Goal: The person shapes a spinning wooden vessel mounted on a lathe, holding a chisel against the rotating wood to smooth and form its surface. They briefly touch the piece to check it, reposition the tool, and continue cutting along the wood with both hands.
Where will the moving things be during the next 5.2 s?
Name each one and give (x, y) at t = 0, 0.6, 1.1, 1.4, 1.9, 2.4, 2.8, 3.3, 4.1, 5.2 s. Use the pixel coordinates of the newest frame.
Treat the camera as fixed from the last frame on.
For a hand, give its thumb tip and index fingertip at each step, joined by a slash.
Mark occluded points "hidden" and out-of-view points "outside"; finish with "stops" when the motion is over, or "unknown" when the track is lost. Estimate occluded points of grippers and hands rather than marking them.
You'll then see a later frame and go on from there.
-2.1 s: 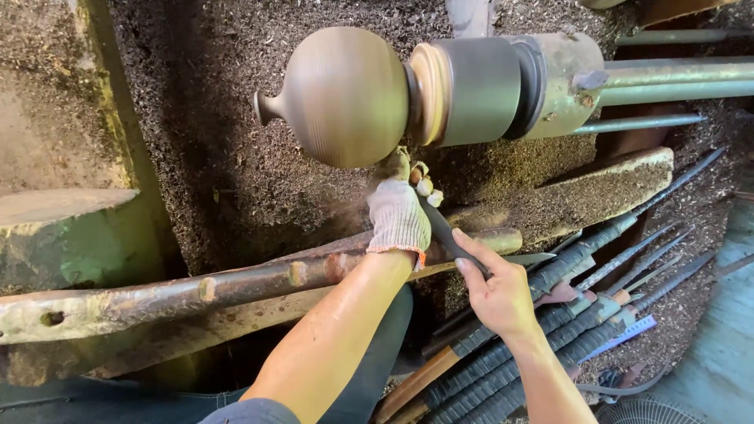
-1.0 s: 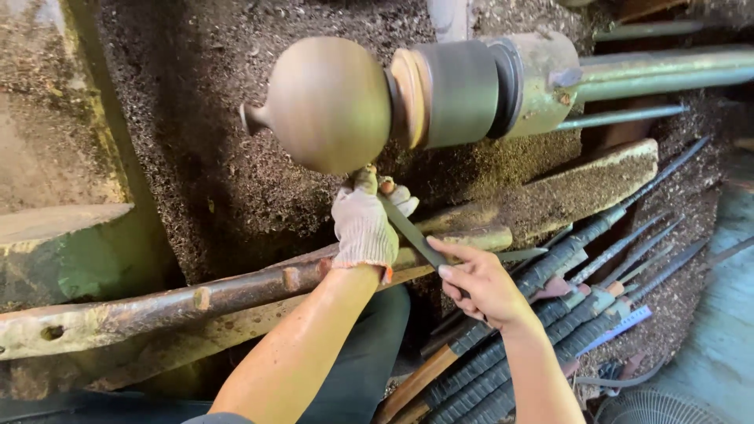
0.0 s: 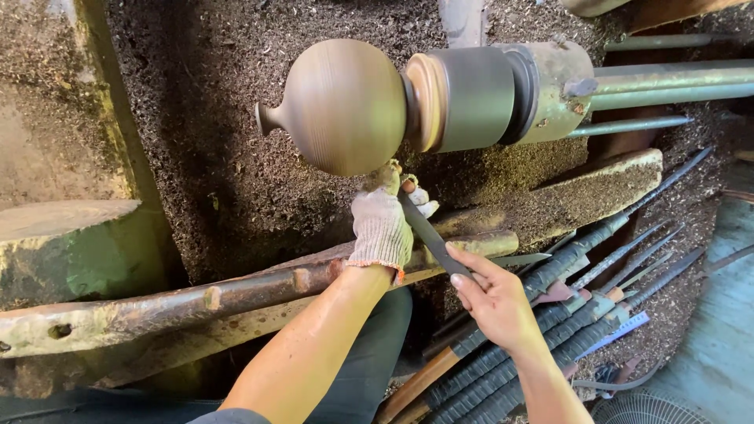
flat dark steel chisel: (429, 236) (441, 231) (454, 211) (452, 208) (455, 204) (452, 202) (451, 203) (454, 207) (451, 211) (438, 218)
left hand: (393, 164)/(397, 169) (400, 161)/(409, 165) (406, 160)/(415, 162) (392, 152)/(404, 155) (402, 148)/(410, 153) (398, 145)/(416, 157) (402, 145)/(414, 155) (403, 145)/(415, 155) (399, 152)/(412, 160) (385, 159)/(400, 169)
right hand: (453, 281)/(447, 250) (467, 274)/(464, 243) (493, 246)/(479, 215) (486, 243)/(470, 214) (489, 244)/(480, 215) (485, 249)/(475, 213) (483, 252)/(474, 216) (483, 249)/(475, 216) (483, 246)/(475, 217) (468, 260)/(457, 229)

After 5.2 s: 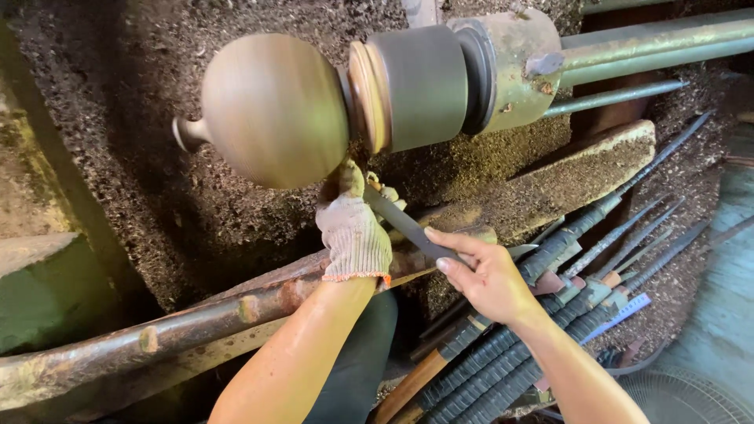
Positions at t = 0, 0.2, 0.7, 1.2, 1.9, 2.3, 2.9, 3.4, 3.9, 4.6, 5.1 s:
flat dark steel chisel: (405, 225) (410, 218) (418, 214) (414, 215) (410, 216) (407, 219) (386, 236) (387, 231) (388, 239) (386, 238) (404, 222)
left hand: (342, 166)/(361, 175) (345, 166)/(365, 172) (352, 163)/(363, 166) (353, 153)/(372, 165) (354, 152)/(368, 163) (352, 155)/(365, 163) (353, 177)/(367, 186) (352, 165)/(364, 176) (342, 168)/(352, 181) (341, 177)/(340, 185) (345, 168)/(351, 175)
right hand: (440, 267)/(426, 234) (446, 258)/(432, 226) (458, 253)/(445, 221) (450, 259)/(437, 226) (445, 270)/(431, 232) (441, 266)/(430, 232) (412, 301)/(407, 265) (413, 286)/(407, 253) (415, 284)/(409, 252) (422, 281)/(411, 246) (445, 263)/(429, 228)

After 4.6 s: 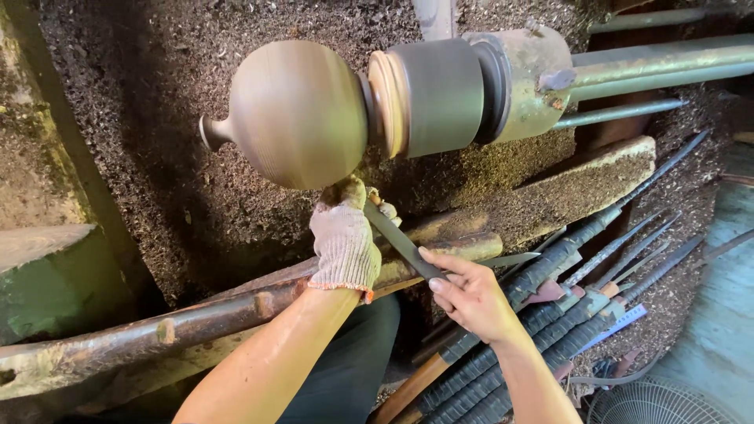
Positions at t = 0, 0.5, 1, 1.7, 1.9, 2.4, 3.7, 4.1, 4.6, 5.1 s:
flat dark steel chisel: (399, 240) (419, 226) (425, 217) (421, 217) (422, 216) (420, 222) (417, 275) (412, 237) (422, 246) (420, 249)
long notched tool-rest bar: (219, 317) (219, 317) (219, 317) (219, 317) (219, 317) (219, 317) (219, 317) (138, 336) (179, 329) (179, 329)
left hand: (358, 180)/(357, 187) (363, 170)/(367, 178) (366, 163)/(374, 165) (368, 162)/(377, 166) (371, 160)/(380, 165) (368, 164)/(379, 169) (330, 333)/(303, 264) (269, 342)/(250, 279) (448, 218)/(416, 220) (450, 207)/(420, 208)
right hand: (433, 284)/(423, 249) (458, 267)/(442, 232) (466, 258)/(451, 228) (457, 258)/(445, 223) (458, 259)/(444, 221) (455, 269)/(444, 231) (429, 344)/(440, 311) (447, 296)/(445, 259) (447, 271)/(437, 238) (437, 275)/(433, 248)

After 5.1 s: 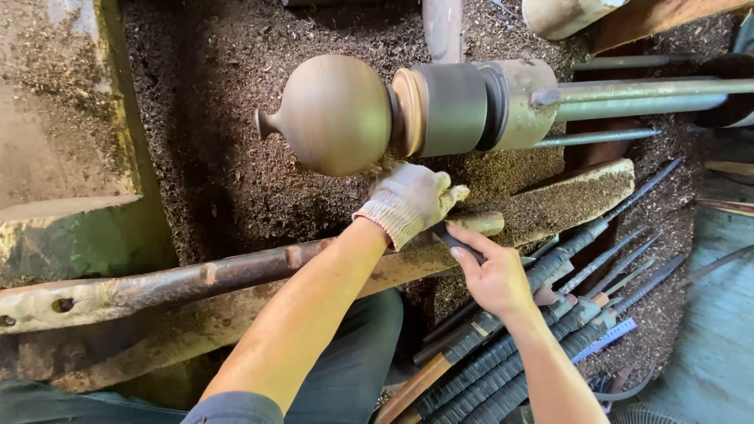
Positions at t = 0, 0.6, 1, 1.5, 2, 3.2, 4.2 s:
flat dark steel chisel: (437, 228) (437, 221) (433, 222) (434, 225) (434, 224) (423, 244) (412, 271)
long notched tool-rest bar: (245, 270) (245, 270) (245, 270) (245, 270) (245, 270) (245, 270) (228, 272)
left hand: (464, 191)/(437, 195) (465, 191)/(438, 192) (467, 190)/(441, 188) (450, 191)/(441, 189) (460, 191)/(440, 193) (446, 209)/(431, 208) (292, 272)/(311, 239)
right hand: (452, 249)/(449, 226) (447, 250)/(444, 229) (445, 253)/(441, 228) (452, 246)/(449, 225) (457, 251)/(451, 227) (438, 272)/(437, 246) (410, 337)/(425, 306)

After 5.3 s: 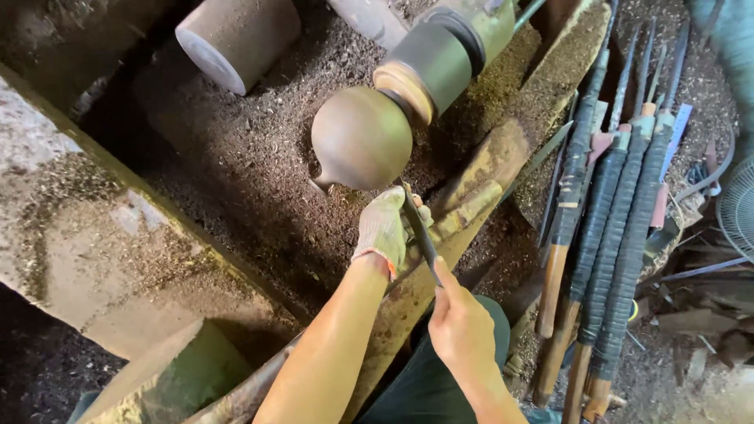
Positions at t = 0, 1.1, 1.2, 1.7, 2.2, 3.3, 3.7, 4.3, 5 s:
flat dark steel chisel: (421, 233) (419, 236) (419, 237) (420, 235) (421, 228) (411, 256) (402, 242) (405, 251) (401, 253)
left hand: (398, 187)/(408, 191) (382, 193)/(387, 191) (382, 192)/(387, 189) (389, 189)/(391, 187) (394, 185)/(400, 187) (374, 196)/(381, 200) (386, 190)/(394, 193) (385, 192)/(393, 189) (373, 188)/(384, 187)
right hand: (441, 289)/(441, 259) (450, 281)/(441, 254) (449, 285)/(440, 258) (441, 280)/(441, 253) (444, 278)/(441, 250) (439, 312)/(436, 283) (412, 302)/(414, 269) stops

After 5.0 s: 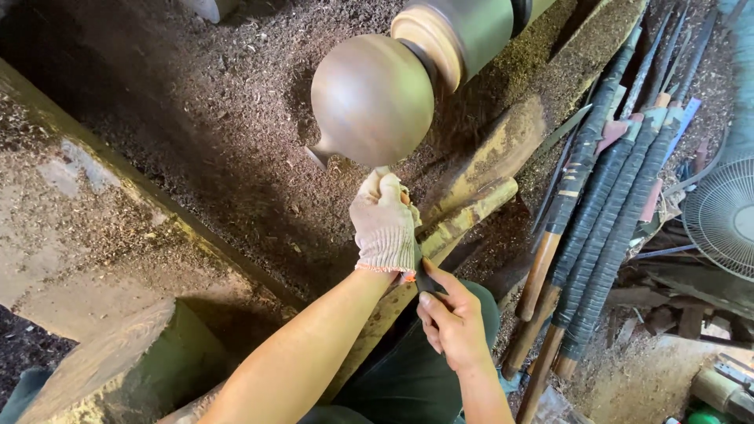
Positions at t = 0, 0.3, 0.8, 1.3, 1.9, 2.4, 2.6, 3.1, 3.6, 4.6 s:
flat dark steel chisel: (413, 249) (413, 250) (421, 243) (423, 237) (424, 235) (416, 247) (413, 249) (400, 252) (393, 259) (390, 266)
left hand: (391, 174)/(403, 173) (386, 170)/(400, 175) (400, 176)/(409, 173) (406, 171)/(412, 169) (413, 173)/(418, 170) (396, 176)/(408, 180) (391, 178)/(403, 183) (393, 188)/(400, 185) (389, 182)/(398, 187) (376, 184)/(380, 180)
right hand: (424, 298)/(425, 265) (424, 298)/(421, 267) (432, 297)/(436, 264) (435, 291)/(441, 260) (437, 289)/(441, 261) (424, 299)/(429, 267) (424, 301)/(425, 269) (402, 318)/(412, 279) (394, 309)/(400, 272) (403, 309)/(401, 270)

